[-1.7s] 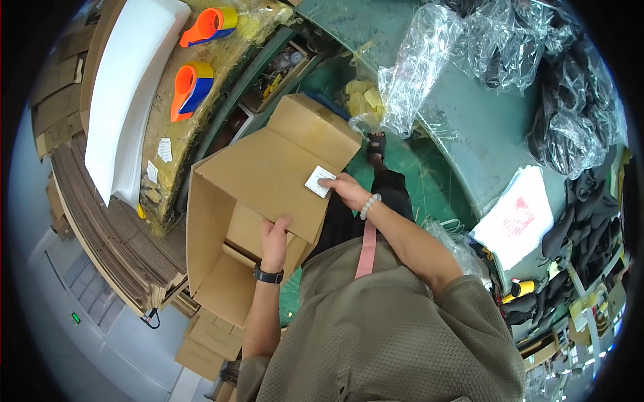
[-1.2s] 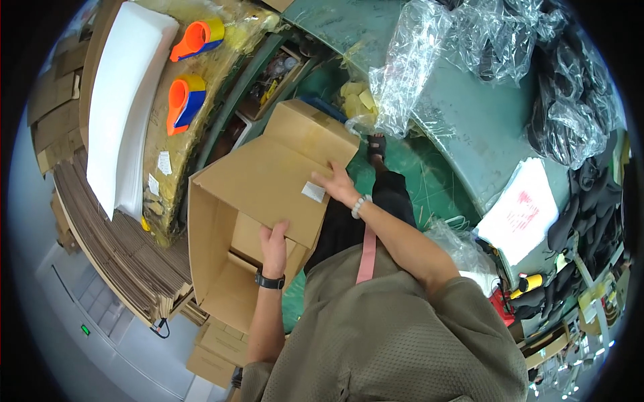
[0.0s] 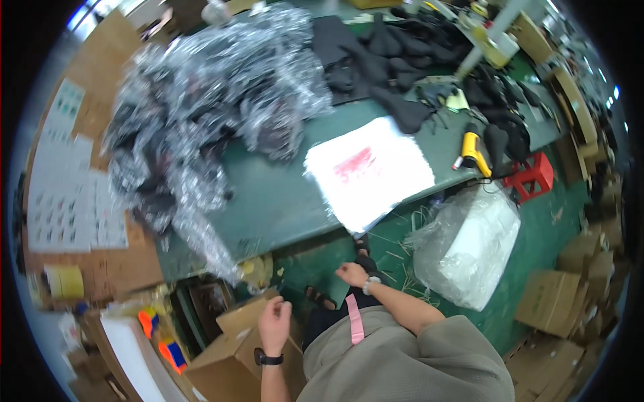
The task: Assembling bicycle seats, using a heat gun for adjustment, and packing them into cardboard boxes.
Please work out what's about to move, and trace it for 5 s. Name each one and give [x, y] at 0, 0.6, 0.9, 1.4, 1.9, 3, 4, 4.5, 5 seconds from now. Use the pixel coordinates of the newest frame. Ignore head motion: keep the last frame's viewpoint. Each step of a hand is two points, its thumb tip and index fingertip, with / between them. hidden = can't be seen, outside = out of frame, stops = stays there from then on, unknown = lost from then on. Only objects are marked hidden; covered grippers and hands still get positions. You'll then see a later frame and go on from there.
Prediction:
black bicycle seat: [402, 111] [402, 111] [408, 112] [398, 142] [418, 110] [444, 108] [426, 134] [419, 137] [417, 139]
dark grey cloth: [435, 93] [435, 93] [435, 93] [435, 93] [436, 87] [446, 116] [448, 107] [443, 110] [443, 110]
black brake lever tool: [431, 113] [431, 113] [431, 113] [431, 113] [431, 113] [431, 113] [431, 113] [431, 112] [439, 144]
left hand: [285, 306]/[280, 303] [359, 234]/[352, 228] [366, 198]/[360, 188] [395, 178]/[376, 171] [437, 147]/[417, 150] [459, 151]/[431, 142] [435, 162]/[431, 165] [427, 161]/[433, 166] [420, 166]/[436, 170]
right hand: [337, 272]/[340, 272] [404, 145]/[411, 147] [408, 127]/[410, 130] [422, 125]/[418, 126] [445, 83]/[442, 85] [449, 121]/[445, 112] [428, 124]/[439, 109] [434, 124]/[437, 124] [448, 162]/[440, 140]

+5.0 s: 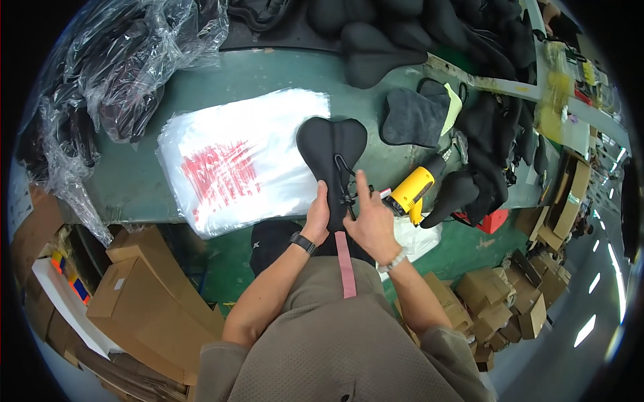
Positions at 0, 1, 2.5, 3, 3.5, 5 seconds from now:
black bicycle seat: [330, 153] [329, 153] [361, 162] [410, 179] [430, 168] [333, 169]
yellow heat gun: [413, 188] [413, 188] [413, 188] [413, 188] [413, 188] [427, 202]
black brake lever tool: [348, 193] [341, 182] hidden hidden hidden [373, 131]
left hand: [321, 182]/[344, 192] [324, 182]/[343, 185] [325, 214]/[335, 205] [371, 206]/[372, 218] [398, 195]/[387, 199] [328, 207]/[327, 207]
right hand: [352, 212]/[363, 175] [344, 201]/[353, 173] [386, 164]/[399, 139] [401, 199]/[398, 181] [420, 193]/[417, 175] [418, 229]/[424, 217]

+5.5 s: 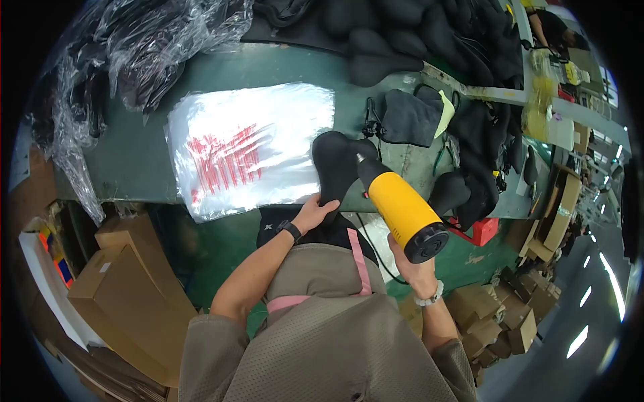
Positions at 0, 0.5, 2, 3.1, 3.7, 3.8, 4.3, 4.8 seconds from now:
yellow heat gun: [402, 208] [397, 207] [387, 221] [402, 231] [406, 200] [398, 209] [398, 208] [419, 232]
right hand: [387, 243]/[394, 226] [391, 241]/[395, 224] [384, 249]/[389, 229] [393, 265]/[396, 250] [394, 237]/[399, 223] [389, 242]/[396, 226] [385, 241]/[392, 222] [414, 261]/[423, 245]

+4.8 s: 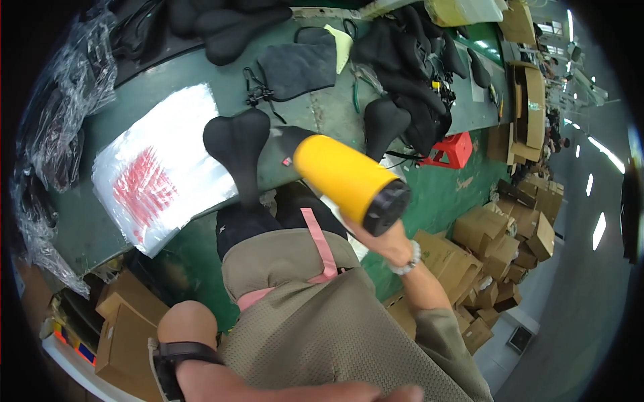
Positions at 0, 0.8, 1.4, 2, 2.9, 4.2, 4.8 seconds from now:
yellow heat gun: [342, 179] [441, 147] [434, 156] [434, 153] [298, 172] [441, 150] [434, 161]
left hand: outside [400, 217]/[398, 201] [407, 210]/[401, 198] [380, 213]/[374, 196] [250, 212]/[245, 206] [302, 193]/[295, 187] [291, 197]/[285, 191]
right hand: [345, 215]/[346, 193] [435, 170]/[434, 162] [432, 177]/[431, 167] [431, 175]/[431, 168] [305, 206]/[304, 182] [432, 169]/[433, 163] [426, 183]/[427, 176]

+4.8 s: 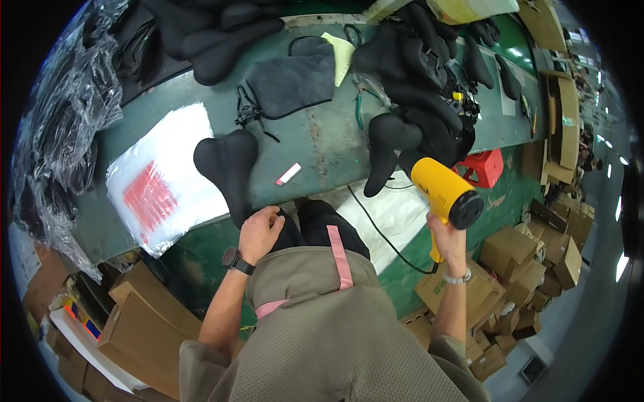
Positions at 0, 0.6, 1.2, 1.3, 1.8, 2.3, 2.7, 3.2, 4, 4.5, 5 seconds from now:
black bicycle seat: [228, 167] [233, 164] [236, 164] [237, 163] [233, 173] [235, 166] [243, 165] [244, 167] [244, 167] [240, 167] [245, 161]
yellow heat gun: [441, 189] [327, 146] [320, 150] [325, 147] stops
black brake lever tool: [249, 113] [249, 113] [249, 113] [249, 113] [252, 111] [223, 204] [217, 195] [225, 207] [225, 199] [228, 201] [228, 194]
left hand: [281, 218]/[277, 211] [248, 204]/[233, 199] [252, 203]/[246, 202] [251, 202]/[249, 202] [250, 205]/[261, 206] [242, 189]/[268, 188] [247, 190]/[271, 186] [250, 194]/[272, 192] [251, 197]/[273, 192] [244, 192]/[267, 195] [261, 196]/[269, 193]
right hand: [428, 214]/[430, 206] [340, 167]/[343, 143] [323, 179]/[325, 160] [291, 166]/[292, 148] [260, 132]/[278, 97] [257, 222]/[240, 180] [251, 207]/[232, 169] [257, 221]/[243, 185] [252, 219]/[243, 183] [257, 213]/[242, 182] [247, 207]/[237, 178]

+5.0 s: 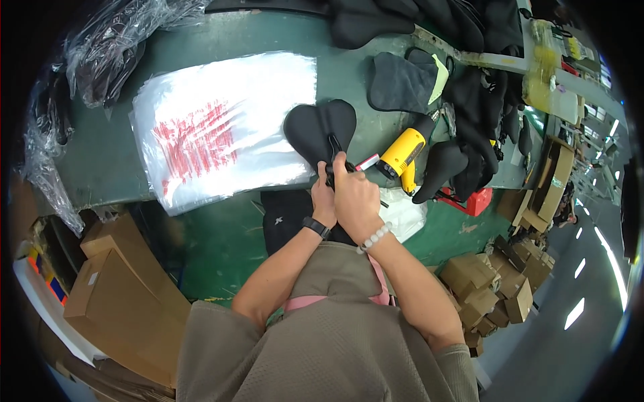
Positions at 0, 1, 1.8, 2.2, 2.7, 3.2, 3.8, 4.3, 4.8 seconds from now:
black bicycle seat: [321, 136] [298, 130] [390, 131] [353, 131] [289, 115] [304, 121] [252, 129] [380, 122] [275, 135]
black brake lever tool: [333, 169] [360, 109] [353, 119] stops
clear plastic bag with red print: [221, 131] [221, 131] [221, 131] [222, 131] [210, 139] [207, 140] [215, 148] [211, 141] [217, 171]
left hand: [329, 176]/[329, 174] [280, 178]/[329, 188] [283, 131]/[268, 133] [267, 140]/[264, 139] [262, 131]/[261, 142] [235, 138]/[242, 141] [320, 190]/[321, 175] [274, 145]/[273, 143] [293, 160]/[299, 153]
right hand: [331, 185]/[333, 153] [344, 125]/[376, 105] [399, 170]/[390, 155] [368, 183]/[366, 153] [311, 175]/[321, 132] [317, 179]/[331, 139] [300, 178]/[292, 155] [364, 186]/[382, 160] [313, 189]/[316, 152]

